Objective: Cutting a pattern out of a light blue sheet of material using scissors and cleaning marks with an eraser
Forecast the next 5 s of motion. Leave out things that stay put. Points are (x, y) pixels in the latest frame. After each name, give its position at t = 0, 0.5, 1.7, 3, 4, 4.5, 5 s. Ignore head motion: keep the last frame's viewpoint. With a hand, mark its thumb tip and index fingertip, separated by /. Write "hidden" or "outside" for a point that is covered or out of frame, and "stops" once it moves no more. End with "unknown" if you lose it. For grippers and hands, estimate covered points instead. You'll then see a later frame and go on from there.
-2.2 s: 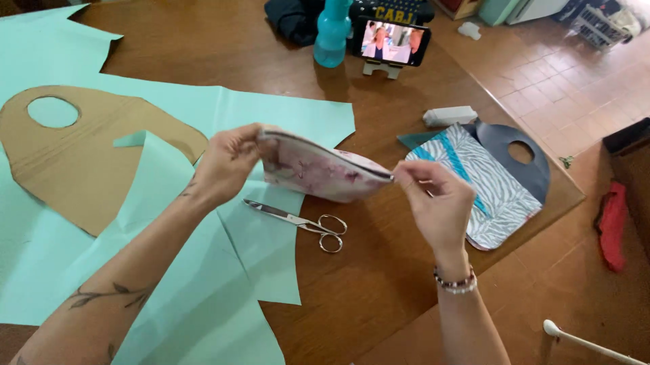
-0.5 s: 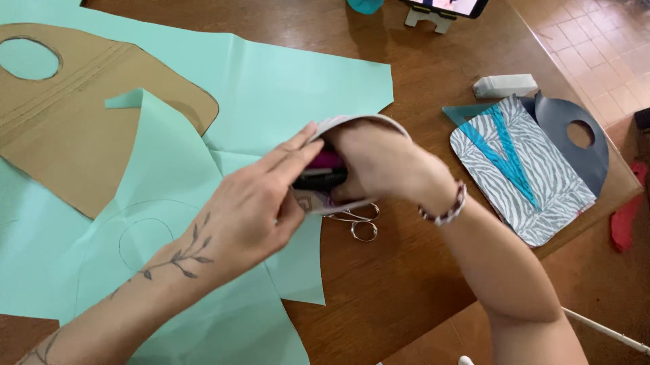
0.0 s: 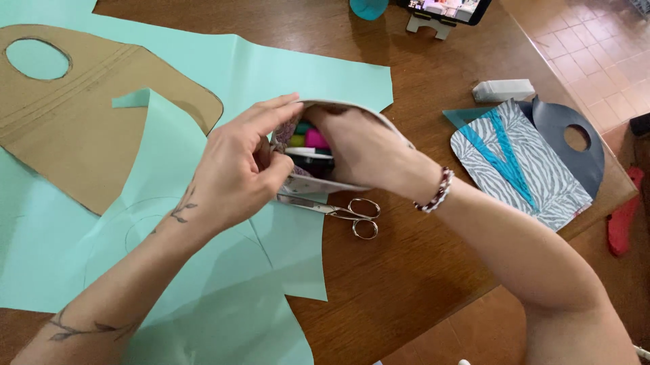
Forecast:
pink butterfly-print pencil case: (330, 150) (330, 163) (355, 189) (368, 172) (331, 156) (355, 137) (355, 137)
bunch of pens and markers: (310, 150) (316, 163) (503, 203) (505, 208) (323, 145) (338, 161) (338, 161)
small eraser with blue sleeve: hidden hidden (457, 234) hidden (247, 103) (249, 331) (331, 298)
light blue piece with traced pattern: (188, 253) (188, 253) (188, 253) (188, 253) (188, 253) (188, 253) outside
left hand: (276, 159)/(303, 108) (284, 172)/(309, 118) (302, 214)/(316, 158) (471, 241)/(466, 239) (286, 134)/(272, 112) (262, 347)/(238, 245) outside
right hand: (315, 165)/(313, 132) (339, 168)/(311, 128) (521, 188)/(504, 173) (517, 191)/(500, 175) (356, 169)/(335, 140) (256, 328)/(237, 326) (336, 292)/(321, 302)

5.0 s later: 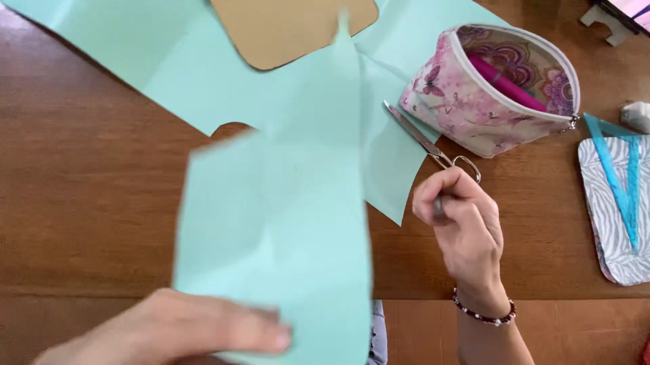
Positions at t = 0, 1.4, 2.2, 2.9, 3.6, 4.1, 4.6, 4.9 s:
small eraser with blue sleeve: (439, 206) (313, 164) (291, 153) (292, 154) (345, 125) (303, 161) (359, 139) (312, 160)
light blue piece with traced pattern: (279, 223) (234, 231) (237, 230) (234, 231) (236, 228) (234, 235) (233, 231) (232, 230)
left hand: outside/(283, 337) (277, 222)/(311, 185) (271, 249)/(308, 182) (270, 251)/(308, 180) (276, 250)/(296, 150) (277, 253)/(275, 116) (274, 237)/(308, 178) (271, 240)/(310, 187)
right hand: (443, 204)/(429, 204) (316, 165)/(309, 157) (302, 149)/(289, 154) (298, 152)/(289, 159) (341, 128)/(347, 104) (312, 150)/(296, 172) (357, 141)/(359, 132) (316, 163)/(309, 150)

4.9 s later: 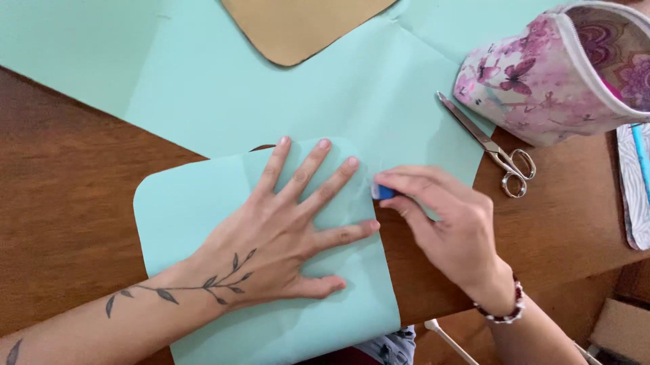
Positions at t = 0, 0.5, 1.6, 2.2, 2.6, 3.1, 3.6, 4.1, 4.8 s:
small eraser with blue sleeve: (383, 191) (355, 180) (358, 179) (357, 188) (357, 167) (356, 168) (353, 172) (351, 167) (361, 173)
right hand: (386, 193)/(380, 180) (372, 175)/(355, 185) (377, 179)/(355, 182) (375, 192)/(356, 197) (375, 168)/(353, 174) (374, 171)/(353, 178) (375, 169)/(352, 181) (375, 168)/(348, 178) (374, 182)/(360, 191)

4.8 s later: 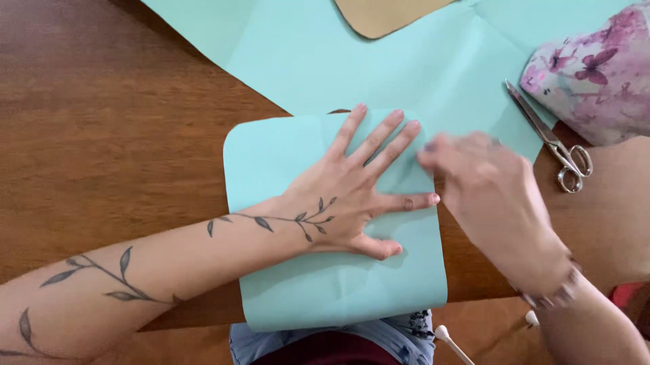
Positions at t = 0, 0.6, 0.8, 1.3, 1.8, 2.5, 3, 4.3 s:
small eraser with blue sleeve: (430, 149) (488, 140) (491, 171) (536, 148) (515, 166) (439, 162) (436, 159) (444, 155)
light blue piece with traced pattern: (335, 220) (344, 221) (346, 222) (353, 209) (344, 192) (336, 207) (335, 215) (339, 219)
left hand: (404, 254)/(441, 198) (404, 274)/(438, 114) (404, 274)/(435, 112) (410, 263)/(427, 120) (390, 287)/(468, 184) (404, 284)/(450, 185) (396, 293)/(447, 195) (397, 293)/(451, 192)
right hand: (441, 158)/(427, 166) (512, 136)/(476, 149) (515, 164)/(466, 184) (564, 144)/(504, 151) (501, 177)/(526, 150) (433, 173)/(433, 153) (426, 168)/(437, 156) (436, 164)/(453, 156)

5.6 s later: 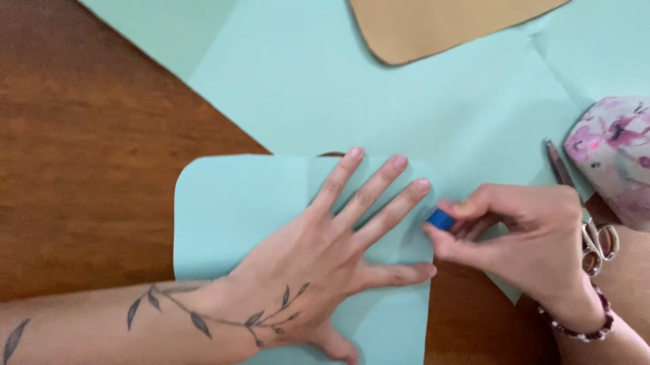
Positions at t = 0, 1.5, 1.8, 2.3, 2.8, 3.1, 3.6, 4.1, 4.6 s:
small eraser with blue sleeve: (440, 220) (498, 248) (532, 222) (645, 223) outside (503, 356) (521, 326) (481, 315) (648, 285)
light blue piece with traced pattern: (303, 269) (305, 266) (314, 271) (343, 305) outside outside outside outside outside
left hand: outside/(444, 272) outside/(384, 239) outside/(385, 251) (377, 252)/(385, 155) (401, 214)/(372, 232) (312, 332)/(251, 352) (224, 346)/outside outside/(428, 311) (230, 258)/(139, 146)
right hand: (428, 225)/(447, 221) (514, 265)/(470, 235) (580, 239)/(503, 211) (632, 236)/outside outside outside/(471, 356) (499, 348)/(492, 330) (462, 336)/(461, 303) (620, 282)/(631, 275)

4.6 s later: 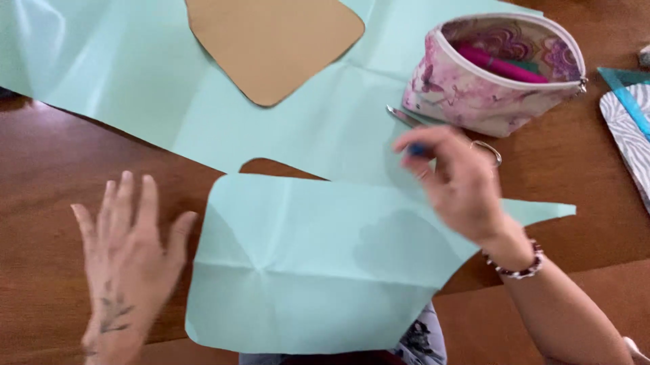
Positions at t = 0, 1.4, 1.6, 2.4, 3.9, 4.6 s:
light blue piece with traced pattern: (330, 264) (290, 210) (267, 174) (299, 194) (231, 184) (245, 179)
silver scissors: (432, 130) (432, 130) (435, 133) (448, 147) (364, 257) (375, 251)
left hand: (191, 214)/(146, 175) (132, 231)/(159, 204) (134, 243)/(138, 223) (329, 201)/(307, 125) (205, 178)/(190, 149) (211, 164)/(193, 130)
right hand: (405, 156)/(401, 148) (494, 163)/(467, 170) (467, 206)/(444, 214) (495, 174)/(481, 151) (358, 295)/(370, 301) (397, 287)/(390, 315)

